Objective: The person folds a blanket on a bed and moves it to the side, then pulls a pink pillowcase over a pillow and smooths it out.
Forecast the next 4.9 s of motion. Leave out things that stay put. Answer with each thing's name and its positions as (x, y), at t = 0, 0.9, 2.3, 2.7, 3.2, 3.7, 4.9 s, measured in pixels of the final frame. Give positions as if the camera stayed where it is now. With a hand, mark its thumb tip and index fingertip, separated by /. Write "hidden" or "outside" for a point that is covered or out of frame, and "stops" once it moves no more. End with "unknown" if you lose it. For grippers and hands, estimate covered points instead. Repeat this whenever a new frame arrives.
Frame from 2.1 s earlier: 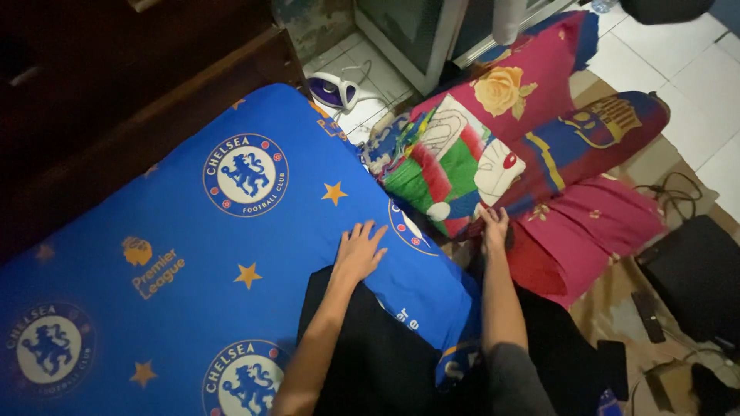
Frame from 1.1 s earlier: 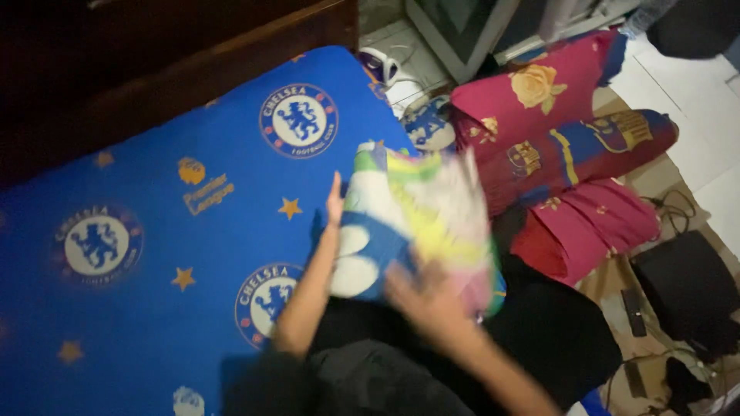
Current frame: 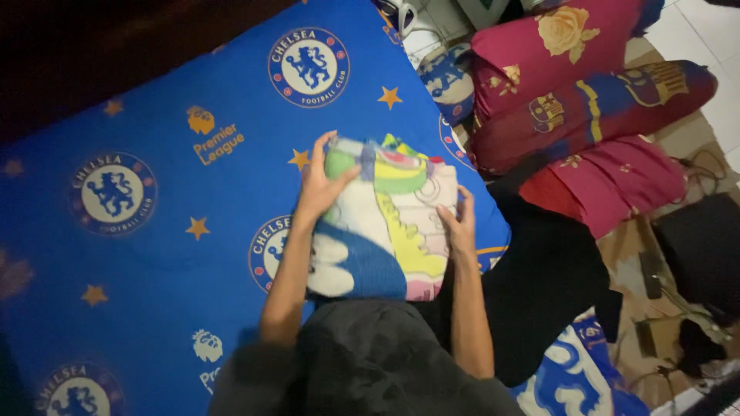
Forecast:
colorful cartoon blanket: (384, 222) (367, 244) (373, 245) (318, 122) (247, 228) (263, 216) (155, 196)
left hand: (359, 167)/(334, 131) (337, 165)/(326, 164) (321, 228)/(319, 214) (229, 182)/(205, 133) (177, 266)/(168, 255) (213, 250)/(192, 256) (83, 246)/(58, 224)
right hand: (438, 207)/(453, 186) (418, 223)/(427, 220) (420, 248)/(430, 212) (396, 177)/(414, 125) (313, 269)/(304, 250) (294, 227)/(304, 216) (187, 194)/(208, 149)

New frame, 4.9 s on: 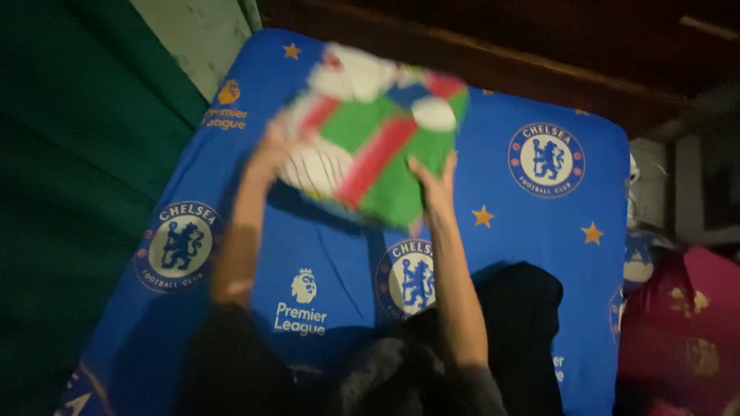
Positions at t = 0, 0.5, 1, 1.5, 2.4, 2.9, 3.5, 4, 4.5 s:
colorful cartoon blanket: (370, 139) (309, 78) stops
left hand: (317, 137)/(307, 107) (345, 183)/(339, 153) (444, 203)/(449, 176) (440, 195)/(445, 170) (439, 190)/(447, 165) (435, 186)/(442, 161) (435, 181)/(443, 157) (427, 173)/(434, 149) (428, 171)/(433, 148)
right hand: (412, 163)/(442, 142) (450, 203)/(468, 190) (450, 211)/(453, 188) (548, 192)/(562, 181) (551, 242)/(570, 220) (587, 268)/(610, 258) (550, 276)/(571, 261) (535, 271)/(559, 252) outside

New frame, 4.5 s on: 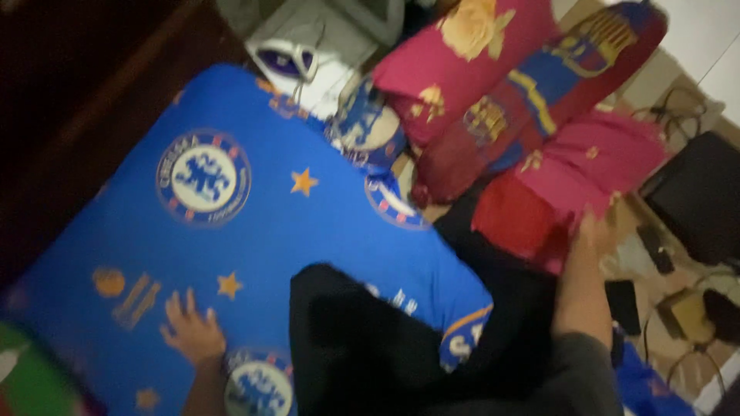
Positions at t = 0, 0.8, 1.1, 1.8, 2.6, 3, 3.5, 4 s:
red pillow in pink floral pillowcase: (567, 185) (588, 200) (565, 201) (380, 294) (369, 334) (374, 325) (377, 310) (381, 330)
left hand: (209, 308)/(186, 290) (270, 307)/(245, 283) (398, 380)/(344, 305) outside/(268, 412) outside outside (302, 379)/(298, 371) (293, 371)/(300, 356)
right hand: (589, 206)/(602, 214) (572, 231)/(586, 227) (626, 303)/(650, 267) (455, 358)/(478, 341) outside outside (449, 381)/(449, 381) (459, 373)/(458, 365)

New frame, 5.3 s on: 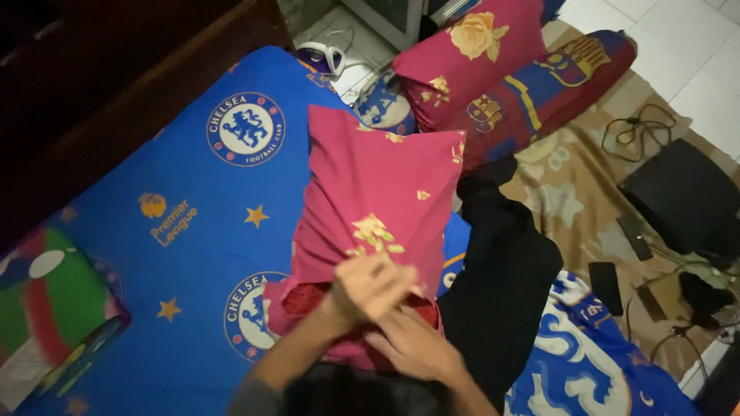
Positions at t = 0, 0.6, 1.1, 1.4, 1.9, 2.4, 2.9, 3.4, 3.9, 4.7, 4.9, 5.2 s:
red pillow in pink floral pillowcase: (372, 229) (377, 227) (362, 219) (366, 219) (372, 222) (364, 236) (360, 237) (374, 227) (416, 135) (326, 281) stops
left hand: (419, 285)/(405, 266) (422, 367)/(423, 359) (295, 274)/(296, 267) (302, 260)/(304, 261) (318, 278)/(321, 281) (380, 234)/(382, 189) (370, 207)/(356, 165) (311, 188)/(309, 182) (256, 149)/(287, 117) (208, 237)/(176, 202) (196, 221)/(189, 211) (156, 220)/(151, 220)
right hand: (379, 334)/(371, 315) (378, 278)/(380, 273) (425, 280)/(438, 268) (480, 256)/(485, 257) (453, 264)/(458, 258) (394, 240)/(386, 206) (392, 205)/(394, 172) (443, 192)/(441, 207) (460, 155)/(500, 104) (373, 258)/(363, 220) (420, 200)/(430, 190) (438, 195)/(430, 194)

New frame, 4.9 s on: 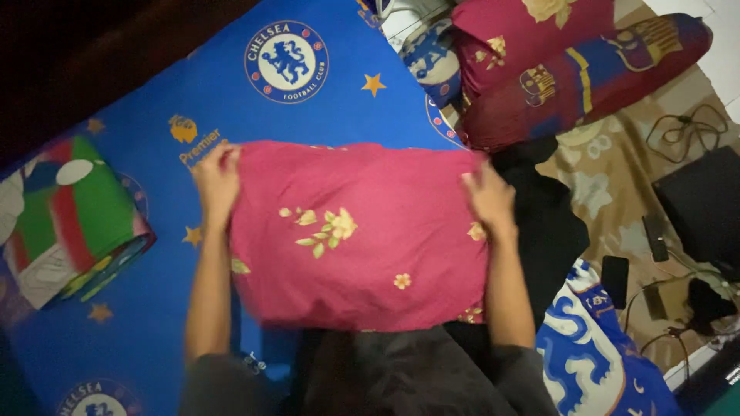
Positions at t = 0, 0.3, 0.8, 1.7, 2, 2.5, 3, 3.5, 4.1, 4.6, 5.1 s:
red pillow in pink floral pillowcase: (358, 235) (357, 239) (376, 239) (375, 244) (367, 235) (366, 232) (374, 237) (421, 90) (377, 183) (377, 188) (382, 186)
left hand: (238, 154)/(232, 143) (198, 146)/(194, 145) (302, 186)/(296, 159) (461, 163)/(443, 143) (493, 165)/(488, 133) (487, 126)/(482, 126) (483, 137)/(463, 132) (331, 153)/(341, 131) (322, 317)/(312, 291) (322, 278)/(324, 270) (334, 246)/(332, 240)
right hand: (465, 178)/(476, 170) (483, 177)/(474, 175) (487, 197)/(483, 193) (497, 194)/(494, 197) (490, 193)/(487, 197) (477, 192)/(459, 187) (492, 210)/(475, 203) (516, 203)/(578, 191) (418, 302)/(425, 277) (432, 290)/(437, 285) (432, 244)/(435, 241)

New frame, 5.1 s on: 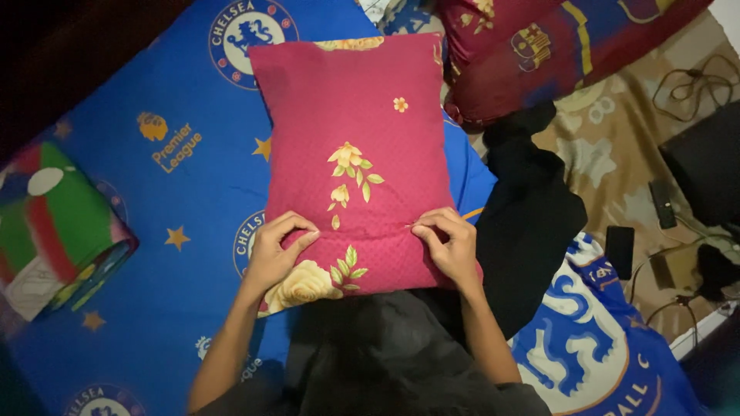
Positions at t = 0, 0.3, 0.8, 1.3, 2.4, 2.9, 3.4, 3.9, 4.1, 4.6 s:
red pillow in pink floral pillowcase: (361, 171) (357, 168) (356, 164) (358, 174) (367, 187) (352, 194) (413, 241) (415, 249) (413, 243) (412, 242)
left hand: (316, 236)/(314, 231) (313, 232)/(310, 228) (323, 231)/(306, 194) (321, 218)/(297, 179) (320, 111)/(306, 89) (330, 61)/(320, 65) (444, 185)/(444, 177) (335, 209)/(337, 174) (395, 220)/(404, 191) (307, 177)/(298, 146)
right hand: (416, 227)/(419, 224) (407, 225)/(415, 220) (388, 237)/(415, 206) (392, 232)/(410, 185) (454, 145)/(455, 130) (412, 206)/(434, 175) (399, 274)/(393, 227) (528, 221)/(524, 202) (409, 237)/(407, 190) (527, 195)/(548, 183)

